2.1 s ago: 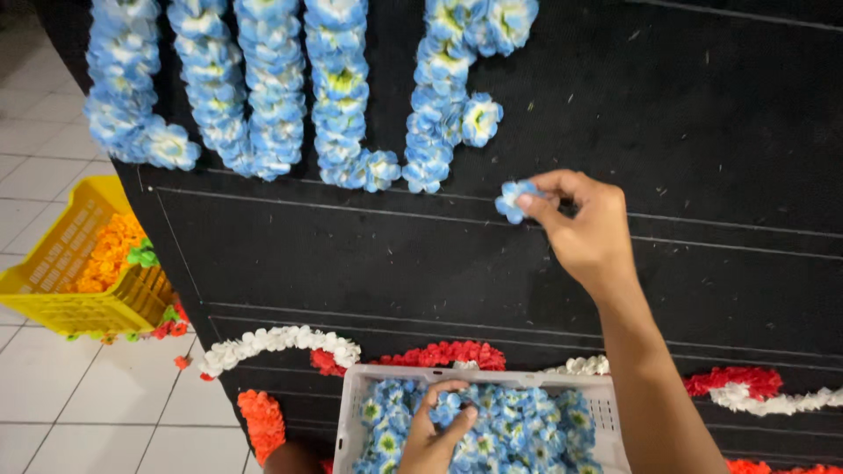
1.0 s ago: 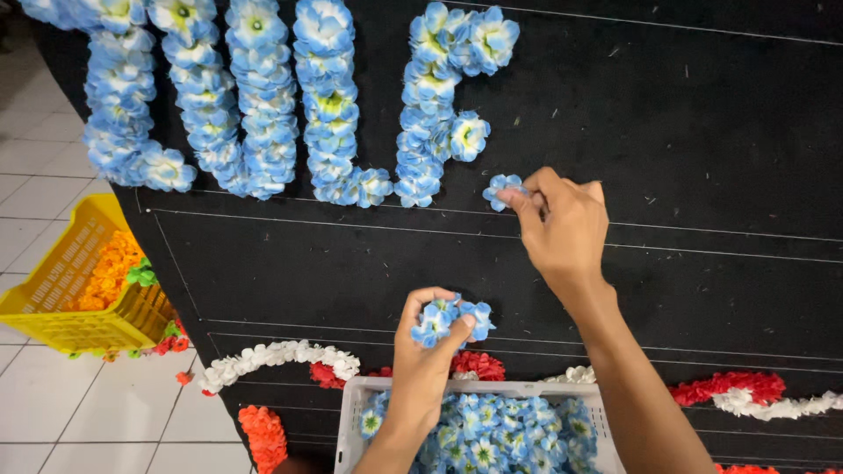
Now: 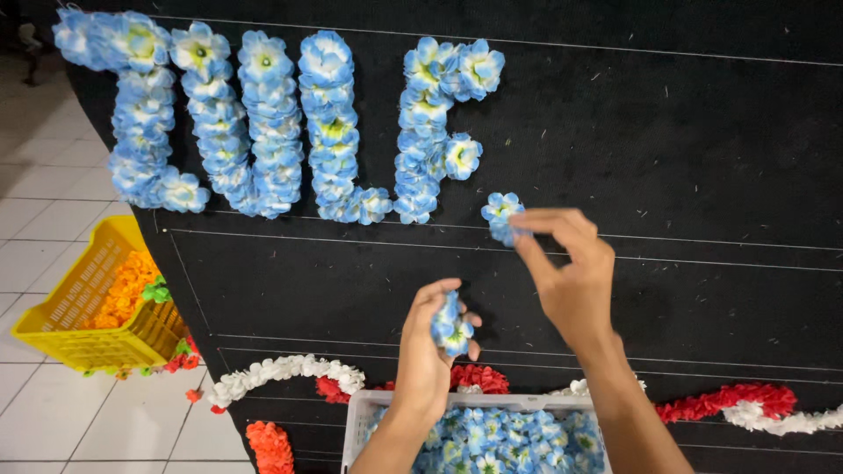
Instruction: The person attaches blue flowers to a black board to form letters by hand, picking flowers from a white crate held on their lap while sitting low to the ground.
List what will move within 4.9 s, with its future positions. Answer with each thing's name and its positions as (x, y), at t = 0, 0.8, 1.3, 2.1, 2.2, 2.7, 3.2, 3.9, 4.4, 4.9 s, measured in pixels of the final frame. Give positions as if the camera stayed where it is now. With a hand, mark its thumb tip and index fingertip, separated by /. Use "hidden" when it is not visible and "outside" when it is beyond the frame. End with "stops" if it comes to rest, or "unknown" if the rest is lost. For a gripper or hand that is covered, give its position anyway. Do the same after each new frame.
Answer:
bunch of blue flowers: (452, 325) (466, 291) (440, 283) (472, 284) (475, 292) hidden hidden hidden hidden hidden
blue artificial flower: (511, 230) (503, 201) (505, 202) hidden hidden hidden hidden hidden hidden hidden
blue artificial flower: hidden hidden (512, 245) (508, 191) (508, 191) hidden hidden hidden hidden hidden
blue artificial flower: hidden hidden hidden hidden hidden (515, 190) (507, 174) (510, 190) (514, 169) (506, 175)
blue artificial flower: hidden hidden hidden hidden hidden (446, 260) (486, 274) (490, 274) (492, 264) (484, 256)
left hand: (437, 297)/(455, 284) (475, 286)/(473, 273) (450, 267)/(450, 258) (480, 287)/(478, 263) (486, 293)/(476, 258) (460, 271)/(436, 248) (477, 259)/(478, 248) (479, 259)/(479, 249) (478, 264)/(476, 246) (475, 253)/(477, 239)
right hand: (515, 237)/(510, 230) (504, 200)/(529, 214) (519, 244)/(520, 241) (502, 225)/(512, 222) (486, 281)/(482, 271) (526, 197)/(522, 193) (514, 171)/(517, 170) (521, 185)/(520, 179) (519, 173)/(518, 164) (511, 230)/(516, 201)

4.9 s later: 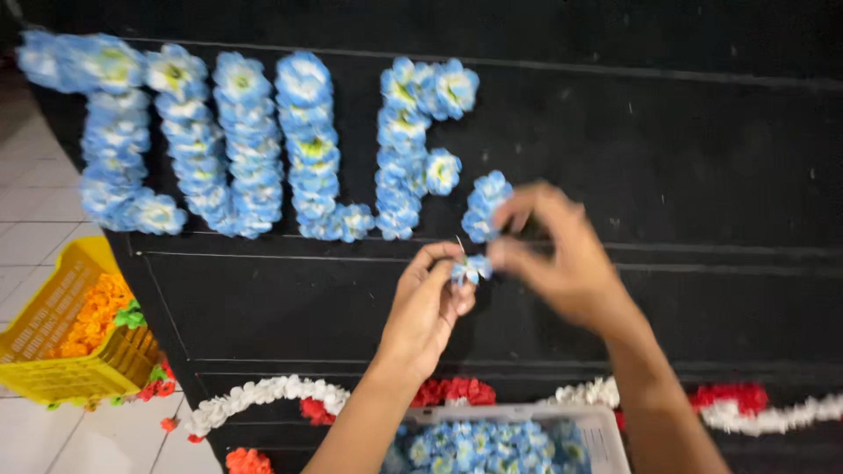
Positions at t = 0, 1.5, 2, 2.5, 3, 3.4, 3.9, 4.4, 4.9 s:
blue artificial flower: (470, 269) (493, 186) (493, 179) hidden hidden hidden hidden (502, 182) (502, 182)
bunch of blue flowers: hidden hidden hidden hidden outside outside outside (444, 447) (456, 404)
blue artificial flower: hidden hidden hidden hidden hidden hidden hidden (495, 471) (503, 405)
left hand: (461, 266)/(463, 252) (494, 454)/(485, 429) outside outside outside outside outside (471, 442)/(459, 416) (492, 412)/(478, 389)
right hand: (497, 243)/(501, 215) (512, 181)/(532, 184) (505, 178)/(520, 188) outside/(525, 471) outside outside outside (511, 450)/(510, 453) (503, 409)/(498, 389)

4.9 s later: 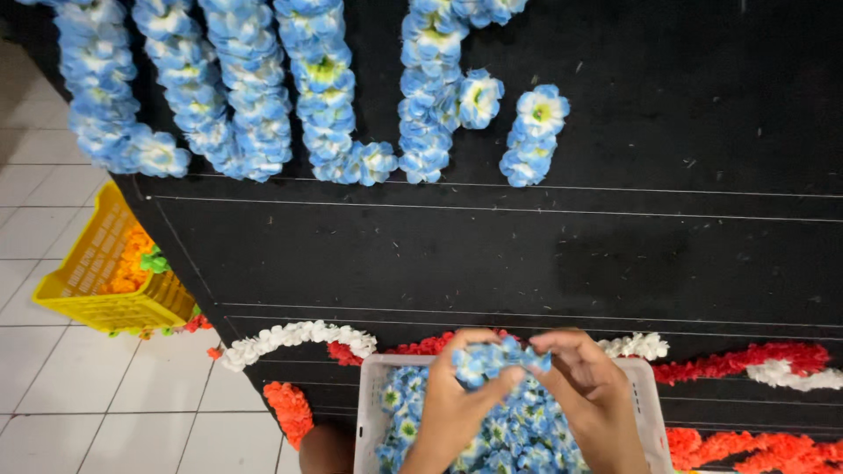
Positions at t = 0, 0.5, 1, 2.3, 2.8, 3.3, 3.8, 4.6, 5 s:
bunch of blue flowers: (485, 361) (470, 266) (476, 214) (484, 191) (477, 196) (498, 212) (511, 251) (527, 189) (505, 219)
blue artificial flower: (535, 361) (556, 243) (545, 107) (549, 65) (549, 72) hidden hidden hidden hidden
blue artificial flower: hidden hidden hidden hidden (578, 100) (554, 51) (556, 53) hidden hidden
blue artificial flower: hidden hidden hidden hidden hidden hidden (535, 193) (554, 39) (557, 33)
left hand: (524, 370)/(508, 344) (495, 276)/(486, 259) (500, 216)/(489, 199) (507, 191)/(494, 175) (497, 180)/(494, 171) (513, 197)/(519, 183) (538, 226)/(545, 211) (551, 188)/(541, 102) (518, 182)/(518, 132)
right hand: (534, 364)/(530, 344) (557, 248)/(554, 233) (557, 109)/(550, 92) (559, 80)/(574, 73) (572, 113)/(581, 92) (557, 58)/(557, 45) (540, 192)/(535, 177) (561, 46)/(566, 32) (534, 185)/(529, 166)

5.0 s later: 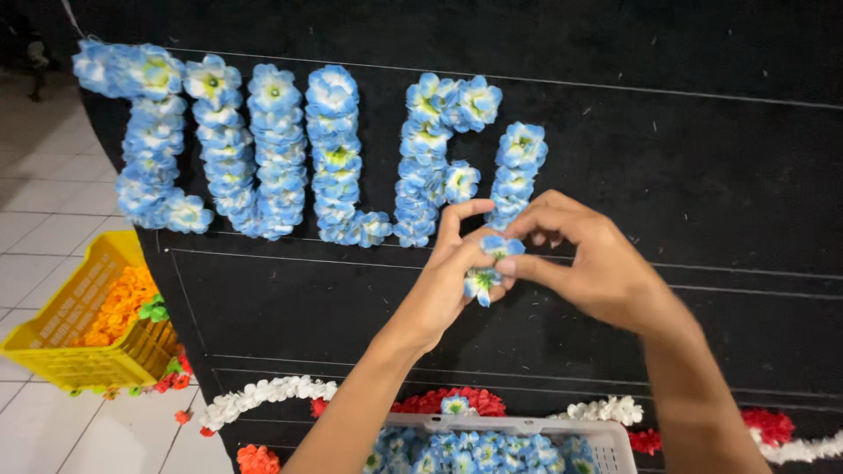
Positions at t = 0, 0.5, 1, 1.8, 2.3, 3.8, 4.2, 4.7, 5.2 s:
bunch of blue flowers: (483, 282) (485, 268) (487, 255) hidden hidden hidden hidden hidden hidden
blue artificial flower: (502, 248) (559, 212) (529, 131) (529, 127) hidden hidden hidden hidden hidden
blue artificial flower: hidden hidden hidden (549, 176) (534, 119) hidden hidden hidden hidden
blue artificial flower: hidden hidden hidden (452, 230) (471, 242) (527, 106) (536, 107) (537, 107) hidden
left hand: (494, 252)/(494, 211) (504, 223)/(525, 149) (491, 253)/(486, 206) (467, 239)/(449, 214) (480, 250)/(480, 220) (524, 203)/(526, 141) (516, 206)/(524, 142) (525, 406)/(527, 382) outside
right hand: (506, 254)/(502, 239) (567, 210)/(572, 213) (532, 135)/(535, 120) (533, 175)/(540, 167) (531, 117)/(538, 117) (533, 103)/(556, 117) (533, 105)/(559, 144) (543, 112)/(556, 157) outside/(586, 461)

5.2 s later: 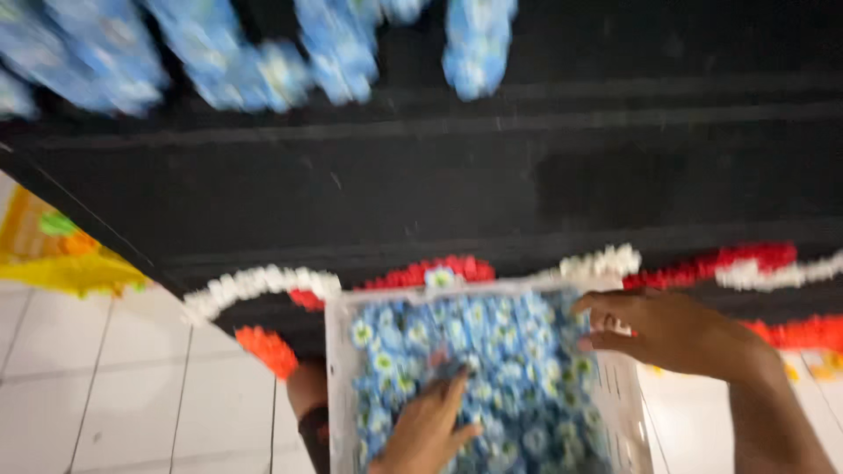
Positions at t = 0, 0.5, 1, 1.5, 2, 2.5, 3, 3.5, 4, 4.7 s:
bunch of blue flowers: hidden (490, 423) (494, 369) (501, 368) (520, 283) (519, 215) (521, 233) (499, 233) (510, 217) (514, 223)
blue artificial flower: hidden hidden hidden hidden (563, 115) (562, 75) (560, 70) (560, 70) hidden hidden
blue artificial flower: hidden hidden hidden hidden hidden hidden hidden (562, 146) (550, 64) (554, 70)
left hand: (474, 430)/(470, 379) (492, 423)/(480, 398) (493, 380)/(492, 357) (477, 366)/(485, 357) (506, 261)/(516, 261) (505, 195)/(512, 194) (515, 212)/(519, 212) (492, 220)/(491, 209) (519, 213)/(499, 184) (518, 219)/(500, 192)
right hand: (577, 339)/(566, 315) (543, 348)/(539, 335) (524, 364)/(518, 353) (531, 360)/(533, 354) (570, 114)/(575, 115) (566, 71)/(569, 68) (543, 206)/(545, 195) (566, 151)/(568, 141) (550, 64)/(561, 48) (548, 71)/(564, 52)

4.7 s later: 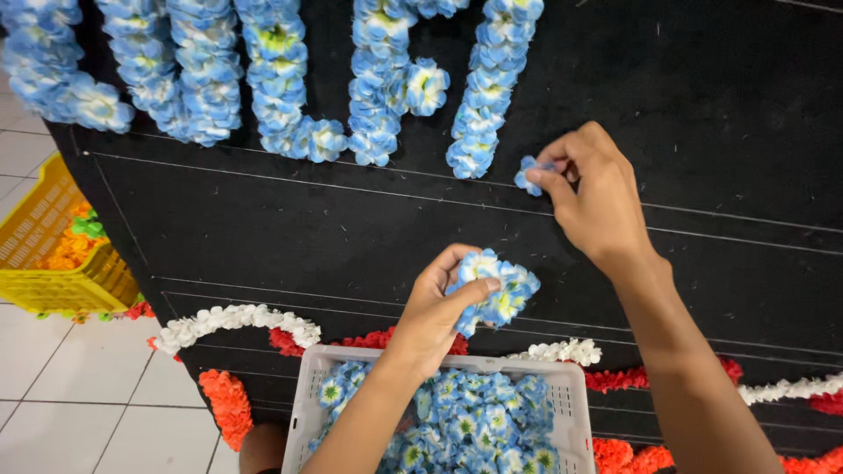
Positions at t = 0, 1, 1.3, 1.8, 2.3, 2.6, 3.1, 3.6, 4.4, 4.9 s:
bunch of blue flowers: (493, 290) (468, 281) (470, 282) (470, 271) (478, 267) (477, 270) (473, 272) (477, 266) (512, 236) (519, 231)
blue artificial flower: hidden (522, 242) (511, 271) (529, 175) (532, 163) (540, 168) (540, 168) (540, 168) hidden hidden
blue artificial flower: hidden hidden hidden hidden hidden (499, 238) (530, 167) (527, 151) (527, 151) hidden
blue artificial flower: hidden hidden hidden hidden hidden hidden hidden hidden (555, 171) (534, 142)
left hand: (496, 285)/(484, 261) (489, 273)/(478, 254) (490, 272)/(480, 254) (479, 254)/(475, 245) (488, 253)/(482, 244) (490, 255)/(483, 242) (478, 252)/(483, 238) (493, 249)/(477, 226) (522, 239)/(530, 167) (524, 237)/(534, 165)
right hand: (530, 174)/(543, 162) (535, 249)/(534, 251) (528, 263)/(514, 268) (541, 181)/(536, 173) (537, 165)/(543, 154) (503, 262)/(500, 233) (540, 169)/(542, 158) (499, 229)/(499, 217) (555, 183)/(554, 166) (534, 144)/(543, 132)

